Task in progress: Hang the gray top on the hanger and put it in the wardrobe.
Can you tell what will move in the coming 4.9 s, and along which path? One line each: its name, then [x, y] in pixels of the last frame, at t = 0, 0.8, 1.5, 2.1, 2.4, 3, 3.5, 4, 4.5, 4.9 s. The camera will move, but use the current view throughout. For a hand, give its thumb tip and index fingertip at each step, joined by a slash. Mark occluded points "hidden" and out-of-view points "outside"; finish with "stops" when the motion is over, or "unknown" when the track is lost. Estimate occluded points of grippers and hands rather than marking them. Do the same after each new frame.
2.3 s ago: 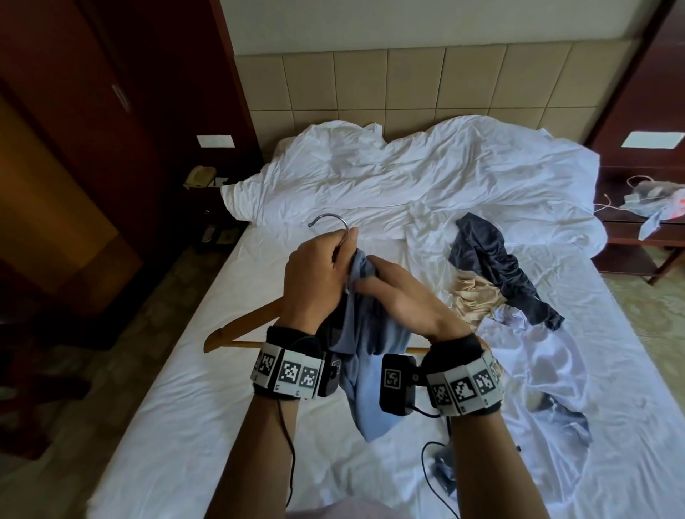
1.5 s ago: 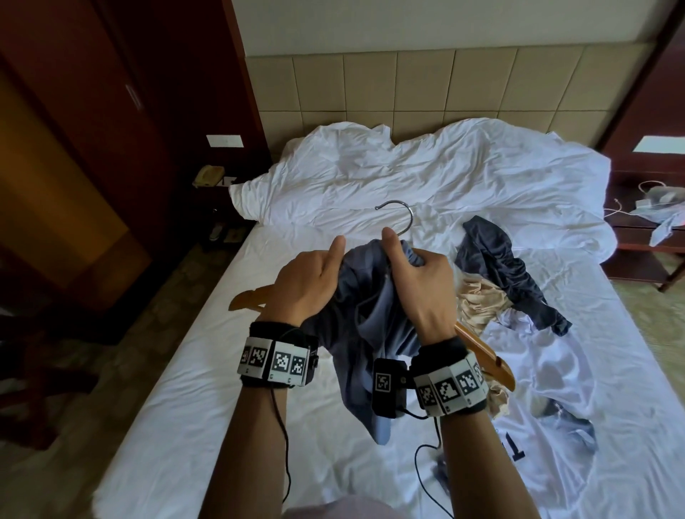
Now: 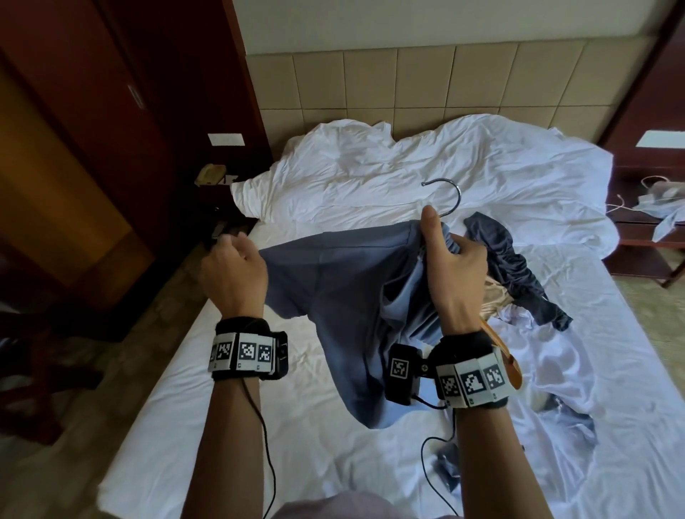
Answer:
blue-gray T-shirt: [359, 310] [352, 332] [346, 335] [342, 346] [354, 331] [357, 307] [347, 314] [357, 303] [354, 310] [357, 326]
wooden hanger: [437, 233] [425, 238] [427, 245] [395, 250] [393, 244] [348, 202] [318, 204] [294, 192] [297, 198] [343, 202]
left hand: [240, 229]/[245, 242] [238, 225]/[248, 240] [246, 223]/[270, 247] [288, 212]/[314, 250] [354, 229]/[334, 266] [292, 185]/[302, 233] [252, 199]/[278, 244] [227, 199]/[261, 242] [232, 204]/[264, 243] [278, 192]/[299, 243]
right hand: [427, 210]/[454, 264] [432, 212]/[457, 268] [443, 219]/[468, 270] [408, 218]/[439, 271] [410, 213]/[434, 270] [417, 240]/[435, 277] [435, 239]/[454, 276] [519, 244]/[487, 284] [521, 240]/[501, 269] [409, 219]/[421, 263]

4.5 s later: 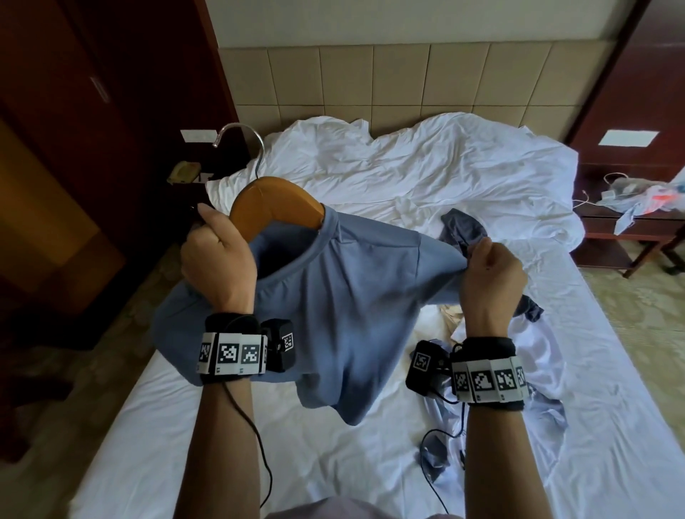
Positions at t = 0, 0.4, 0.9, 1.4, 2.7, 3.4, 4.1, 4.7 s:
blue-gray T-shirt: [332, 310] [335, 327] [327, 327] [324, 329] [363, 342] [352, 346] [333, 347] [332, 335]
wooden hanger: [271, 198] [319, 202] [278, 192] [279, 196] [436, 242] [398, 251] [300, 226] [310, 232]
left hand: [202, 205]/[238, 245] [251, 192]/[275, 245] [206, 190]/[245, 241] [207, 193]/[245, 243] [289, 227]/[287, 276] [332, 228]/[336, 251] [241, 211]/[267, 251] [260, 213]/[277, 254]
right hand: [493, 237]/[475, 265] [384, 219]/[397, 262] [454, 227]/[447, 278] [455, 231]/[440, 279] [464, 207]/[452, 254] [414, 216]/[401, 252] [398, 244]/[406, 287] [380, 247]/[385, 264]

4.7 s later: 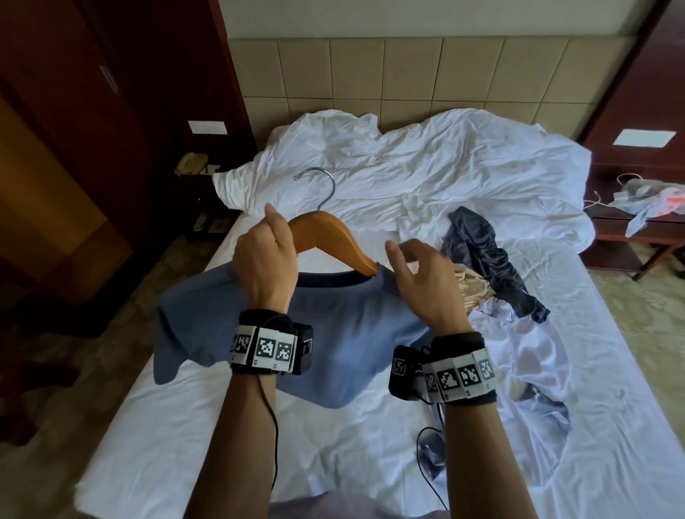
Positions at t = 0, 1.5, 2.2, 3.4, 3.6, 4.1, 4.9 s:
blue-gray T-shirt: [337, 332] [223, 376] outside hidden hidden hidden hidden
wooden hanger: [318, 228] [16, 290] hidden hidden hidden hidden hidden
left hand: [268, 207]/[284, 249] [76, 293]/[69, 247] unknown
right hand: [389, 244]/[393, 262] [25, 264]/[75, 278] unknown

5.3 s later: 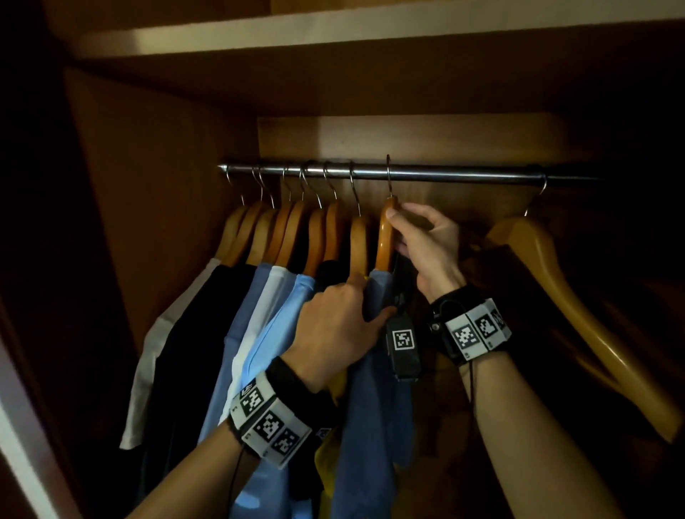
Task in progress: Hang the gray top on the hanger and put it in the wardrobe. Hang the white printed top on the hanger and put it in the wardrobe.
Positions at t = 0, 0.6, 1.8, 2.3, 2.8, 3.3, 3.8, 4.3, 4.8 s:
blue-gray T-shirt: [372, 412] [350, 394] [346, 426] [334, 499] stops
wooden hanger: [389, 214] [382, 204] [373, 218] [372, 218] [372, 218] [372, 218] [372, 218] [372, 218] hidden
wooden hanger: [524, 235] [524, 235] [524, 235] [519, 236] [506, 233] [475, 230] [445, 270] [564, 424] hidden
left hand: [394, 305]/[366, 285] [379, 295]/[361, 248] [377, 311]/[357, 270] [427, 334]/[415, 302] [435, 338]/[414, 324] [432, 342]/[425, 312] [396, 361]/[406, 300] [518, 482]/[518, 356] unknown
right hand: [387, 210]/[399, 201] [381, 198]/[394, 197] [381, 231]/[381, 230] [507, 260]/[552, 232] [510, 301]/[511, 304] [481, 292]/[484, 302] [454, 366]/[456, 374] outside unknown

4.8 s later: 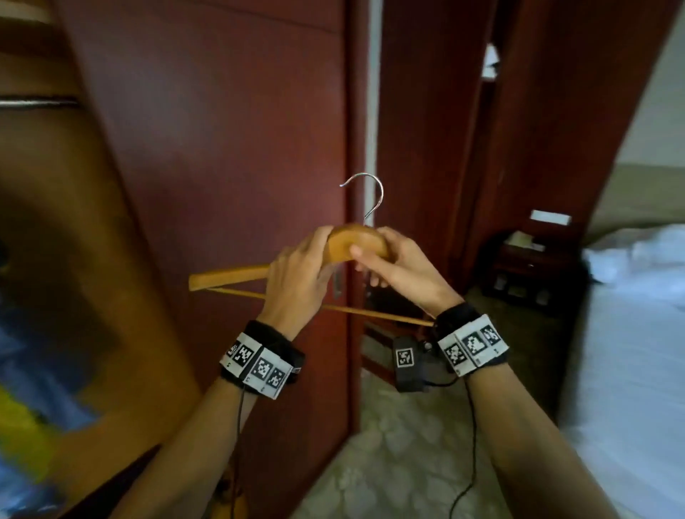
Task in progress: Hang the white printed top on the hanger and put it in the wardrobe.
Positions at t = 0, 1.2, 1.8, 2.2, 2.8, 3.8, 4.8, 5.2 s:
wooden hanger: [355, 242] outside outside outside outside outside outside outside
left hand: [344, 265]/[341, 235] outside outside outside outside outside outside outside
right hand: [357, 249]/[365, 249] outside outside outside outside outside outside outside

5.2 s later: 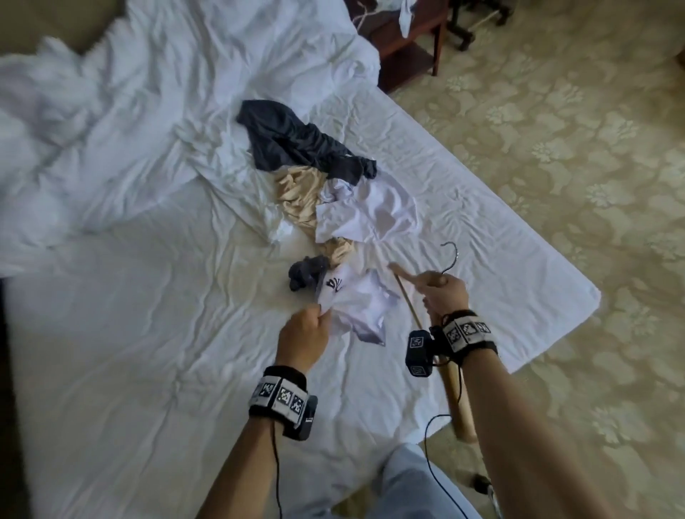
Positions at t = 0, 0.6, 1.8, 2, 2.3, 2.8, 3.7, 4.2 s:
wooden hanger: [433, 282] [167, 317] outside outside outside outside outside outside
white printed T-shirt with gray sleeves: [351, 297] [116, 417] [82, 399] [112, 372] [133, 383] [83, 404] outside [4, 494]
left hand: [325, 307]/[319, 322] outside outside [81, 420]/[85, 429] [73, 413]/[68, 417] outside outside outside
right hand: [414, 284]/[418, 288] [137, 342]/[140, 305] outside outside outside outside outside outside

